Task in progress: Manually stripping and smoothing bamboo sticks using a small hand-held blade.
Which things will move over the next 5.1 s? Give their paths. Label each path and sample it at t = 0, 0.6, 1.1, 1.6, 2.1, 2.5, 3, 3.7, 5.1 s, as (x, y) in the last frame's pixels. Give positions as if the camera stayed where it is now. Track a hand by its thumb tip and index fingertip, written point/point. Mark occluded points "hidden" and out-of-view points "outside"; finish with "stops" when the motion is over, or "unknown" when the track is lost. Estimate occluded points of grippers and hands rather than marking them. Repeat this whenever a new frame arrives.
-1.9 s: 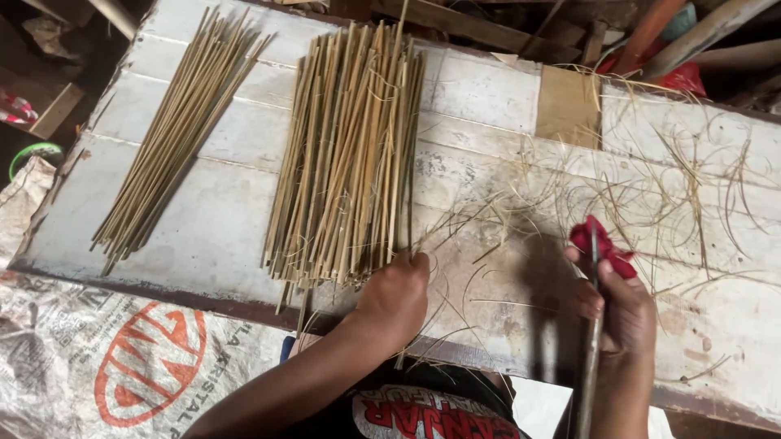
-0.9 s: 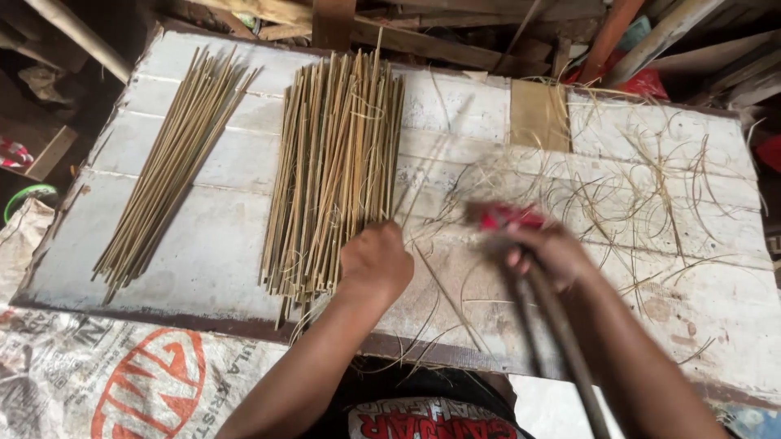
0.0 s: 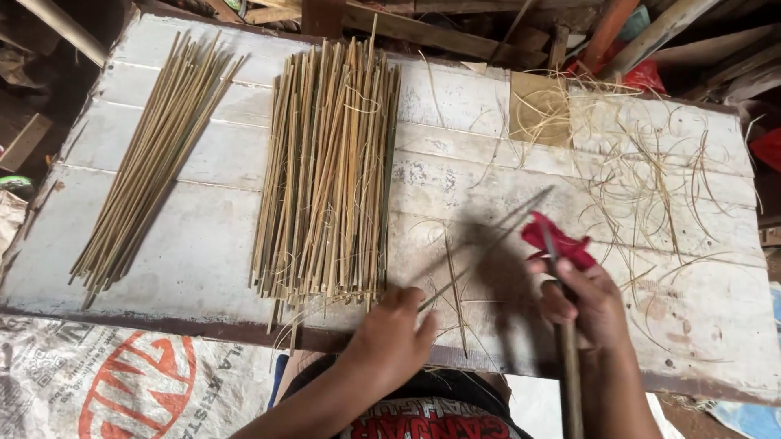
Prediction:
long-handled knife: (566, 339) (611, 369) (538, 355) (500, 358) (595, 307) (578, 321) (525, 332) (501, 356) (489, 364)
thin bamboo stick: (478, 256) (546, 143) (461, 260) (494, 250) (457, 251) (476, 274) (469, 242) (488, 239) (485, 251)
clump of curly bamboo shavings: (604, 152) (620, 93) (507, 178) stops
left hand: (437, 314)/(420, 301) (530, 186)/(515, 155) (414, 300)/(425, 291) (410, 307)/(414, 298) (374, 328)/(383, 320) (376, 339)/(384, 335) (403, 304)/(413, 300) (407, 314)/(417, 316) (411, 322)/(421, 326)
right hand: (561, 267)/(538, 234) (630, 294)/(614, 291) (527, 284)/(501, 251) (462, 294)/(444, 278) (589, 225)/(596, 232) (550, 236)/(532, 226) (501, 253)/(492, 212) (478, 249)/(479, 242) (451, 298)/(436, 277)

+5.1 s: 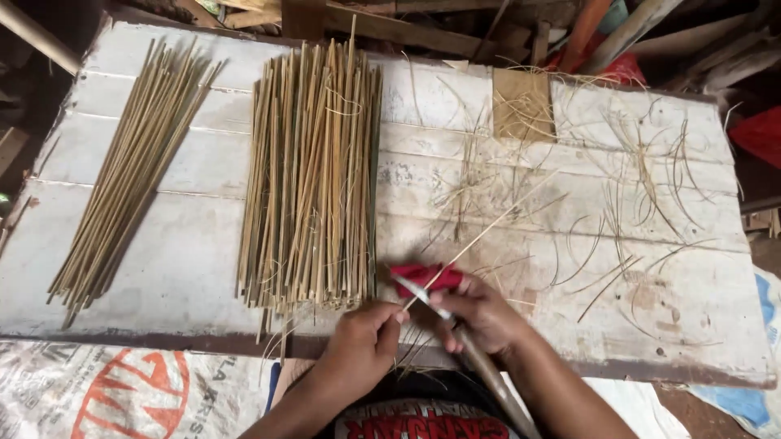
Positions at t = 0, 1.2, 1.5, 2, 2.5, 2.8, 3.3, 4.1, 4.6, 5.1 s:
long-handled knife: (478, 360) (490, 351) (525, 338) (536, 331) (470, 368) (467, 370) (531, 333) (546, 332) (468, 364) (463, 361)
thin bamboo stick: (470, 246) (467, 264) (458, 264) (451, 278) (355, 346) (368, 350) (374, 314) (446, 262) (385, 314) (428, 283)
left hand: (398, 322)/(409, 325) (392, 336)/(412, 323) (379, 346)/(397, 321) (370, 336)/(385, 316) (403, 318)/(405, 329) (406, 324)/(412, 329) (391, 216)/(418, 224) (278, 305)/(292, 293) (404, 303)/(405, 310) (401, 317)/(409, 310)
right hand: (437, 295)/(422, 275) (459, 298)/(438, 281) (497, 269)/(481, 226) (505, 268)/(496, 259) (437, 308)/(417, 291) (441, 306)/(421, 268) (525, 262)/(508, 240) (538, 267)/(525, 244) (433, 302)/(407, 273) (439, 295)/(420, 268)

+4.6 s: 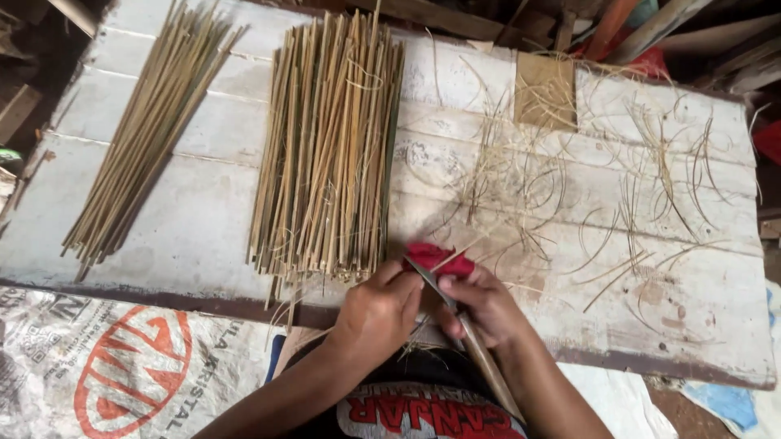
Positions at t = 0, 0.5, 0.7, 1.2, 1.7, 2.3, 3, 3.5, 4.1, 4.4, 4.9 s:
long-handled knife: (476, 348) (471, 345) (570, 301) (560, 287) (566, 290) (499, 318) (506, 309) (492, 313) (498, 310) (486, 316) (545, 293)
thin bamboo stick: (397, 293) (441, 265) (471, 251) (466, 244) (477, 239) (440, 258) (418, 274) (383, 292) (384, 286) (381, 284) (424, 265)
left hand: (416, 284)/(417, 290) (412, 297)/(421, 291) (407, 304)/(413, 307) (408, 296)/(412, 303) (405, 308)/(412, 308) (399, 303)/(418, 295) (380, 308)/(401, 302) (393, 291)/(398, 297) (396, 284)/(399, 285) (399, 281)/(400, 283) (366, 306)/(375, 309)
right hand: (445, 285)/(420, 255) (451, 279)/(432, 251) (546, 213)/(547, 201) (536, 203)/(513, 176) (541, 210)/(530, 184) (474, 250)/(470, 249) (477, 254)/(460, 243) (465, 248)/(449, 233) (470, 248)/(459, 228) (455, 257)/(445, 236) (525, 231)/(512, 196)

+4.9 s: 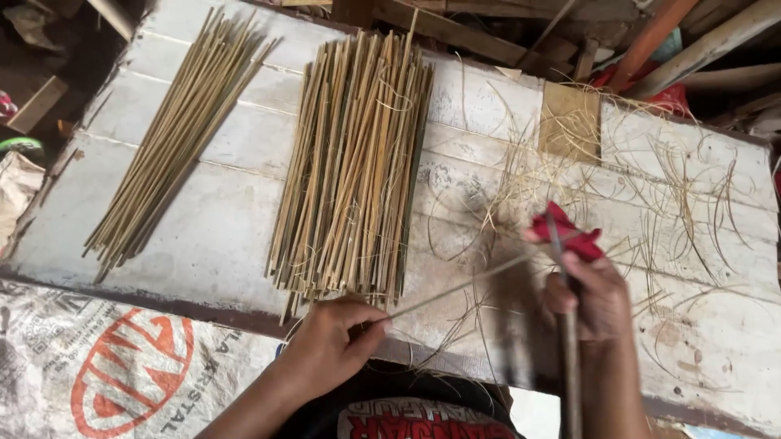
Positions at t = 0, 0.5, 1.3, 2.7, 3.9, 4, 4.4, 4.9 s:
long-handled knife: (569, 329) (508, 345) (536, 301) (620, 293) (716, 362) (705, 361) (699, 299) (641, 256)
thin bamboo stick: (449, 290) (411, 299) (338, 281) (141, 137) stops
clump of curly bamboo shavings: (525, 189) (525, 189) (525, 189) (525, 189) (577, 57) (575, 38) (623, 136) (584, 114)
left hand: (385, 325)/(394, 329) (374, 312)/(383, 313) (303, 311)/(316, 298) (437, 269)/(435, 187) (585, 101)/(603, 11) (594, 80)/(611, 15) (591, 219)/(645, 176) (586, 158)/(576, 160)
right hand: (553, 264)/(540, 226) (481, 279)/(464, 261) (526, 218)/(519, 214) (641, 208)/(631, 167) outside (780, 294)/outside outside (640, 146)/(638, 148)

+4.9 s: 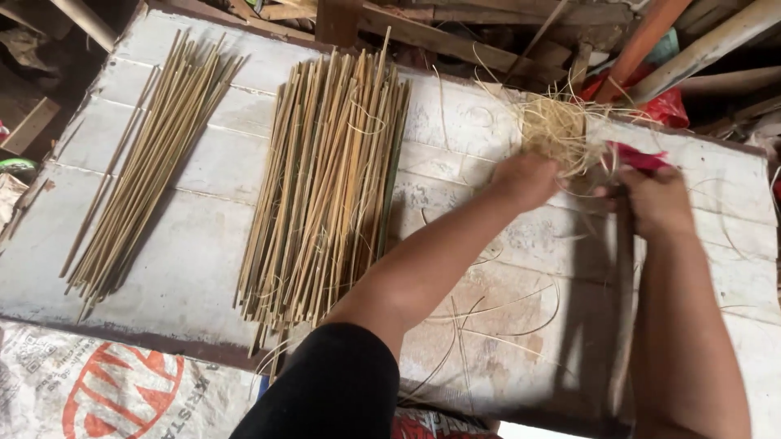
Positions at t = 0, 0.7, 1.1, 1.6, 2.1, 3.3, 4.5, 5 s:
long-handled knife: (624, 278) (655, 177) (623, 298) (627, 378) (567, 406) (526, 400) (596, 384) (538, 402)
thin bamboo stick: hidden hidden hidden hidden hidden (414, 294) (444, 324) (460, 317)
clump of curly bamboo shavings: (555, 134) (496, 39) hidden hidden hidden hidden hidden hidden
left hand: (561, 179)/(552, 180) (500, 111)/(513, 93) (458, 363)/(459, 352) (509, 197)/(498, 165) (370, 277)/(334, 260) (334, 341)/(355, 321) (357, 374)/(367, 364) (376, 367)/(387, 362)
right hand: (618, 165)/(617, 165) (672, 1)/(657, 20) (605, 188)/(595, 165) (638, 297)/(626, 284) (581, 333)/(564, 317) (533, 326)/(507, 269) (607, 274)/(595, 233) (518, 305)/(497, 264)

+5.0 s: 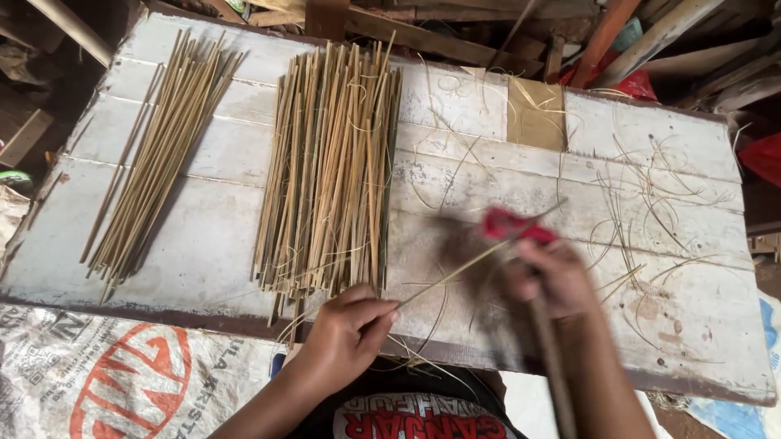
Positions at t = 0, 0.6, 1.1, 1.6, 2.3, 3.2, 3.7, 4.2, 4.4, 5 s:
long-handled knife: (545, 335) (563, 327) (519, 338) (493, 345) (557, 322) (466, 351) (463, 348) (482, 348) (504, 342) (508, 321)
thin bamboo stick: (470, 262) (473, 258) (465, 252) (460, 255) (462, 270) (464, 245) (429, 272) (450, 261) (430, 278) (409, 295)
left hand: (396, 314)/(406, 308) (397, 315)/(407, 311) (392, 319)/(410, 299) (398, 315)/(416, 297) (385, 330)/(402, 322) (402, 306)/(411, 300) (396, 300)/(407, 291) (390, 302)/(398, 294) (379, 305)/(392, 294) (394, 307)/(398, 315)
right hand: (521, 249)/(498, 220) (532, 236)/(519, 224) (487, 258)/(479, 238) (457, 285)/(437, 267) (526, 238)/(503, 223) (442, 293)/(432, 266) (435, 291)/(413, 256) (462, 275)/(458, 250) (471, 271)/(452, 248) (481, 264)/(467, 237)

